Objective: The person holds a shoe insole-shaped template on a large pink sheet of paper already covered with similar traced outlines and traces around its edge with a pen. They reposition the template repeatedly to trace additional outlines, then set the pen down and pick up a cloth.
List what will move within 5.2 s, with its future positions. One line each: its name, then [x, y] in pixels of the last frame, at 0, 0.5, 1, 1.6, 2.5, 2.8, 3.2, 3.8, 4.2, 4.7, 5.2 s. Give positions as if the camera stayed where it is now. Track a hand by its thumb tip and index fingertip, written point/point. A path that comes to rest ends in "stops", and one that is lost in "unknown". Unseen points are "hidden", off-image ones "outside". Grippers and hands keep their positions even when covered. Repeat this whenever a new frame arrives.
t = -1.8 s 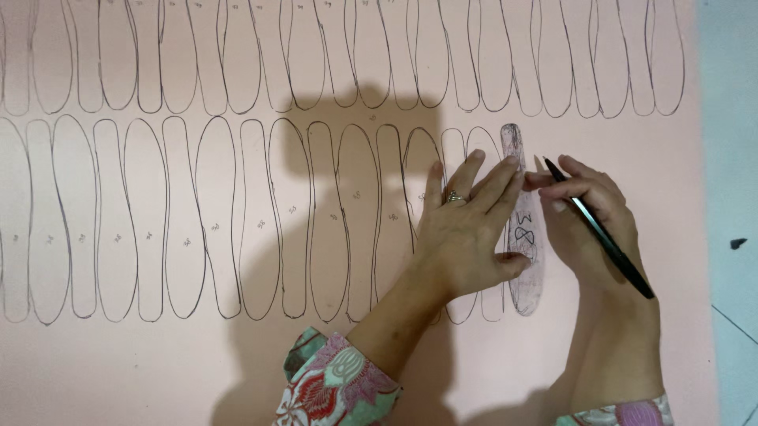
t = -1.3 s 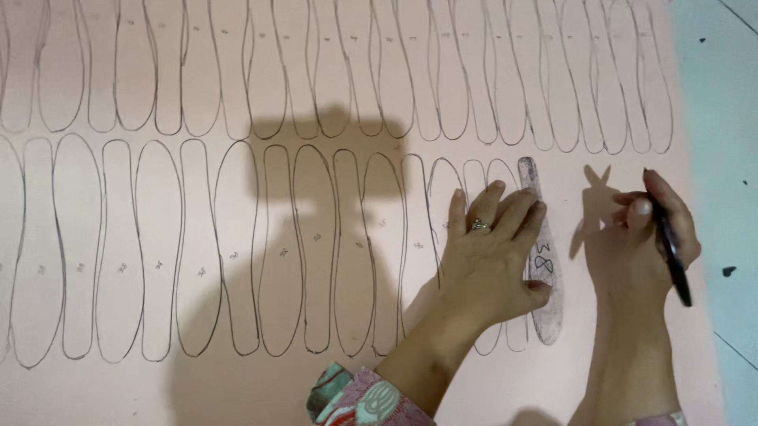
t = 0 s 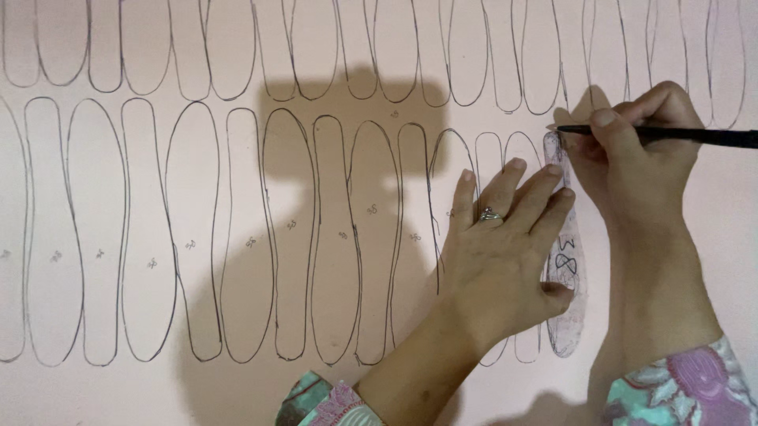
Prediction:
black pen: [663, 134] [678, 125] [677, 125] [667, 137] [667, 141] [669, 139] [672, 138] [679, 137] [682, 139] [678, 136] [669, 147]
right hand: [600, 114]/[621, 141] [607, 102]/[625, 119] [598, 98]/[624, 103] [590, 112]/[616, 140] [587, 109]/[603, 133] [590, 104]/[612, 131] [601, 110]/[618, 133] [607, 109]/[628, 135] [614, 127]/[634, 144] [607, 108]/[630, 137] [593, 109]/[610, 133]

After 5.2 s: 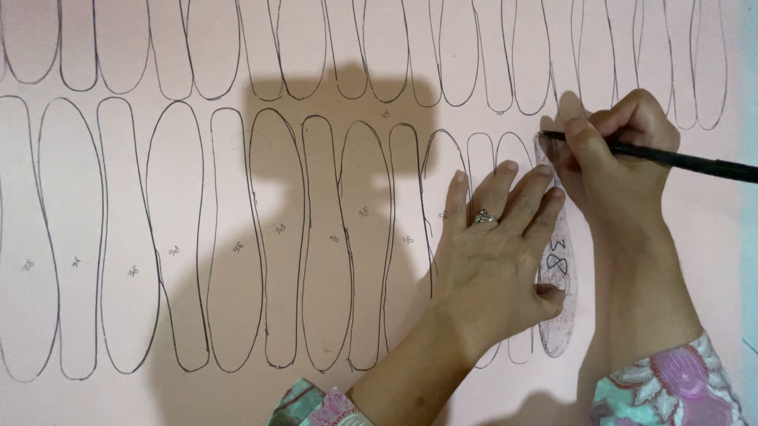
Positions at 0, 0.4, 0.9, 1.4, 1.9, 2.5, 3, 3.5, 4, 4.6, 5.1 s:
black pen: [653, 155] [648, 156] [649, 156] [648, 156] [655, 153] [664, 154] [668, 169] [667, 182] [666, 187] [676, 225] [683, 290]
right hand: [582, 117]/[597, 140] [576, 126]/[596, 154] [574, 134]/[595, 160] [576, 128]/[591, 145] [588, 119]/[602, 143] [596, 134]/[618, 152] [608, 152]/[617, 168] [612, 166]/[619, 183] [613, 165]/[621, 184] [621, 201]/[627, 220] [630, 256]/[641, 278]

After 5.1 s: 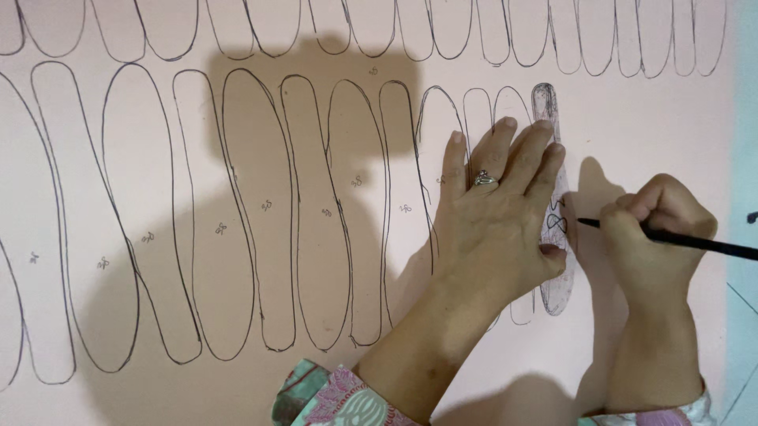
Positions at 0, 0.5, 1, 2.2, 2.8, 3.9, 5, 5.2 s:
black pen: [670, 238] [674, 302] [673, 334] [683, 302] [685, 234] [700, 206] [630, 207] [638, 208]
left hand: [550, 262]/[552, 152] [557, 261]/[553, 150] [551, 256]/[554, 151] [555, 260]/[555, 153] [556, 261]/[557, 149] [553, 258]/[551, 148] [522, 114]/[556, 64] [528, 118]/[543, 72]
right hand: [619, 208]/[631, 230] [617, 262]/[628, 287] [605, 297]/[624, 322] [619, 243]/[625, 268] [613, 183]/[627, 207] [640, 119]/[657, 135] [565, 135]/[595, 138] [570, 142]/[596, 145]

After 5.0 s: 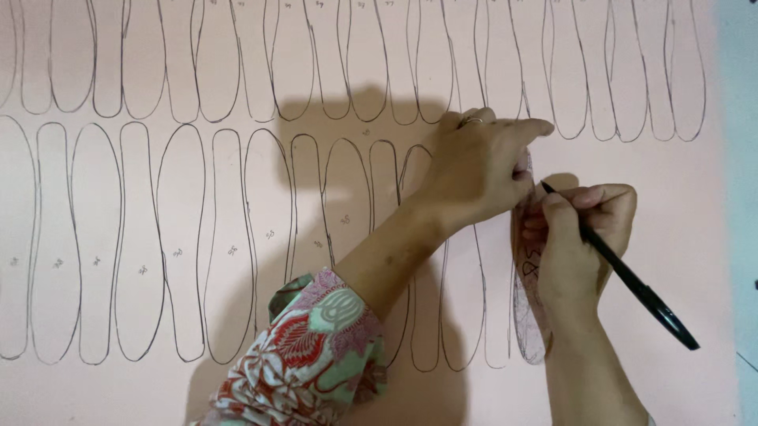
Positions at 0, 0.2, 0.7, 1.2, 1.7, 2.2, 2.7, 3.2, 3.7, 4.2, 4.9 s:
black pen: [619, 266] [630, 268] [640, 250] [592, 246] [583, 241] [610, 246] [640, 257] [602, 234] [633, 245] stops
left hand: [517, 174]/[548, 132] [524, 177]/[536, 139] [541, 175]/[530, 128] [533, 169]/[532, 124] [532, 161]/[533, 119] [523, 158]/[532, 121] [520, 162]/[533, 122] [528, 165]/[533, 122] [514, 159]/[537, 121] stops
right hand: [556, 194]/[582, 199] [564, 201]/[587, 205] [570, 180]/[603, 185] [543, 210]/[570, 181] [544, 207]/[567, 181] [564, 178]/[603, 190] [579, 199]/[597, 205] [557, 176]/[591, 191] [574, 190]/[591, 210] [570, 191]/[585, 208] [586, 212]/[593, 224]

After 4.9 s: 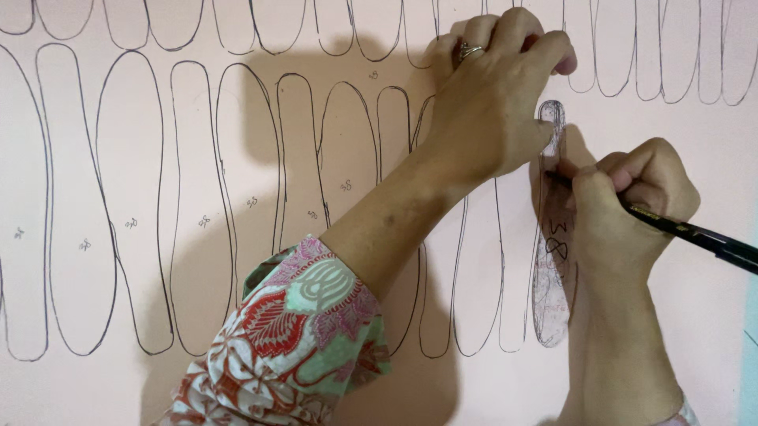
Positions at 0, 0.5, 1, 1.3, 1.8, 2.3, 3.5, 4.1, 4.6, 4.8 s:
black pen: [654, 220] [659, 221] [660, 223] [658, 223] [658, 215] [654, 213] [651, 209] [650, 212] [685, 218] [679, 274]
left hand: [531, 121]/[563, 75] [548, 148]/[548, 153] [541, 155]/[542, 159] [544, 155]/[542, 160] [545, 159]/[543, 160] [546, 161]/[543, 160] [550, 158]/[547, 159] [549, 158]/[547, 159] [547, 161]/[548, 161] [540, 163]/[543, 163]
right hand: [601, 183]/[610, 196] [599, 183]/[609, 200] [599, 181]/[609, 198] [598, 184]/[609, 203] [599, 186]/[615, 209] [595, 191]/[615, 215] [593, 193]/[615, 221] [585, 202]/[614, 223] [691, 174]/[682, 202] [690, 210]/[650, 240]

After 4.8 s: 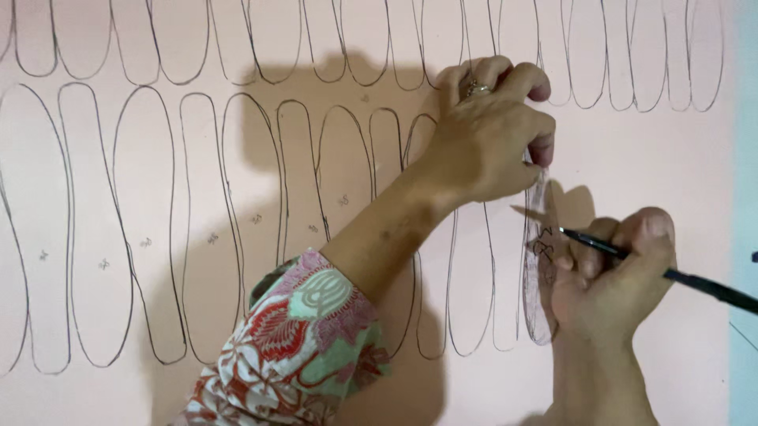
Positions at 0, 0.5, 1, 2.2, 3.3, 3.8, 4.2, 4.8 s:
black pen: [660, 270] [597, 254] [610, 233] [638, 243] [621, 244] [615, 249] stops
left hand: [526, 170]/[528, 170] [492, 183]/[495, 177] [491, 198]/[496, 176] [523, 192]/[527, 180] [522, 194]/[528, 182] [519, 196]/[524, 182] [516, 193]/[525, 181] [523, 196]/[527, 183]
right hand: [665, 209]/[631, 239] [560, 204]/[540, 231] [595, 190]/[554, 217] [551, 211]/[581, 234] [556, 217]/[581, 244] [558, 231]/[584, 259] [550, 241]/[581, 264] [556, 228]/[585, 260]

